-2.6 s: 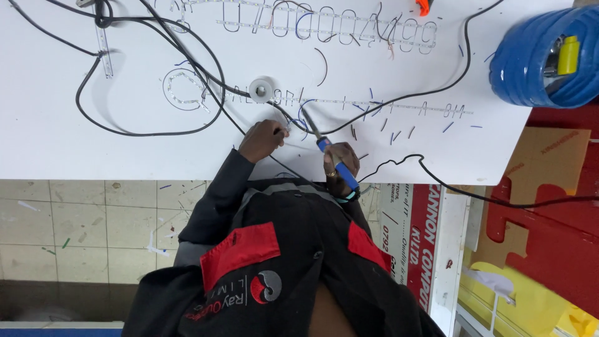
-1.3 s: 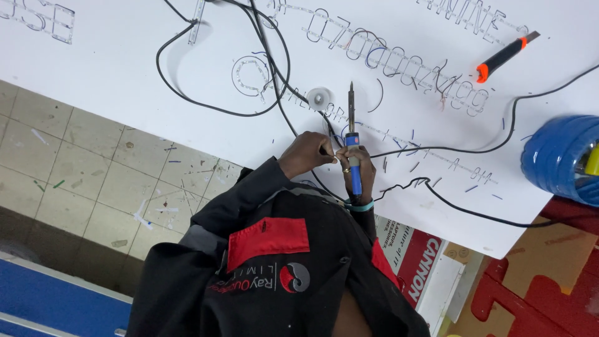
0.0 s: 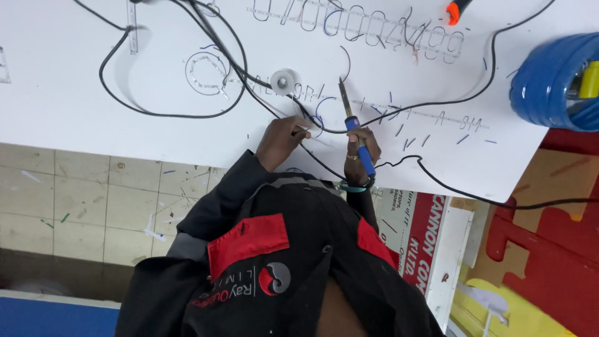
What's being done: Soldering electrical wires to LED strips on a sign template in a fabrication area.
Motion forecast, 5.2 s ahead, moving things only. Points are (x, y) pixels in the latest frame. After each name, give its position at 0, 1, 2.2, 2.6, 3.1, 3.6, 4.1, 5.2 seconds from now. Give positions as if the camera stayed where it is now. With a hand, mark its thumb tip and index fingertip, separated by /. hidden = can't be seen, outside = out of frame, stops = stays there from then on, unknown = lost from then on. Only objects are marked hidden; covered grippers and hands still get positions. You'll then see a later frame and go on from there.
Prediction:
blue-handled soldering iron: (355, 129) (331, 158) (329, 159) (329, 159) (330, 160) (328, 160) (331, 159) (368, 143)
short thin white wire: (308, 131) (297, 126) (300, 124) (301, 123) (301, 123) (301, 123) (301, 122) (333, 99)
left hand: (305, 131)/(308, 125) (297, 128)/(298, 130) (294, 126)/(298, 130) (295, 126)/(299, 130) (295, 126)/(299, 129) (298, 124)/(299, 129) (297, 125)/(299, 127) (327, 101)/(327, 104)
right hand: (352, 134)/(348, 136) (331, 165)/(328, 162) (329, 166)/(327, 162) (330, 168)/(327, 163) (332, 169)/(328, 165) (330, 168)/(327, 165) (330, 169)/(328, 163) (370, 142)/(367, 142)

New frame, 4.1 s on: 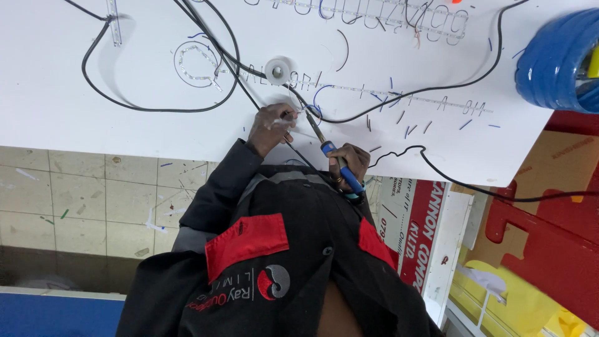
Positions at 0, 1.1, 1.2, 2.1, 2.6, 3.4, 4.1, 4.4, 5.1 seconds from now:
blue-handled soldering iron: (330, 150) (368, 132) (369, 131) (358, 137) stops
short thin white wire: (299, 111) (331, 86) (333, 87) (331, 87) (328, 89) stops
left hand: (294, 115)/(297, 117) (325, 88)/(325, 91) (325, 87)/(325, 89) (324, 88)/(323, 90) stops
right hand: (330, 161)/(327, 154) (371, 131)/(368, 131) (369, 133)/(366, 133) (355, 142)/(353, 141) stops

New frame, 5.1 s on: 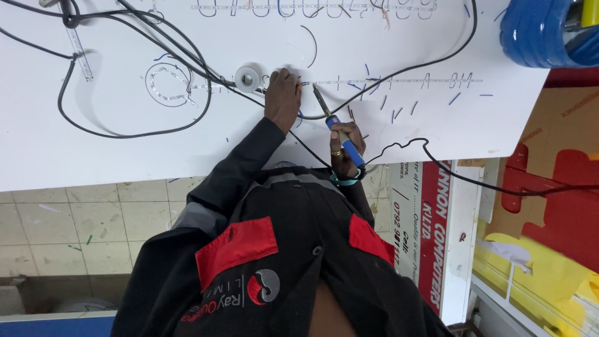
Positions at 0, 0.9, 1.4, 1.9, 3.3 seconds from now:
blue-handled soldering iron: (335, 125) (340, 124) (368, 123) (351, 99) (222, 87)
curved dark wire piece: (315, 45) (315, 45) (325, 38) (213, 48) hidden
left hand: (302, 82)/(298, 87) (292, 80)/(289, 81) (311, 49)/(314, 46) (206, 50)/(211, 51) outside
right hand: (335, 131)/(333, 130) (340, 131)/(337, 129) (351, 125)/(354, 121) (339, 117)/(345, 107) (212, 132)/(208, 117)

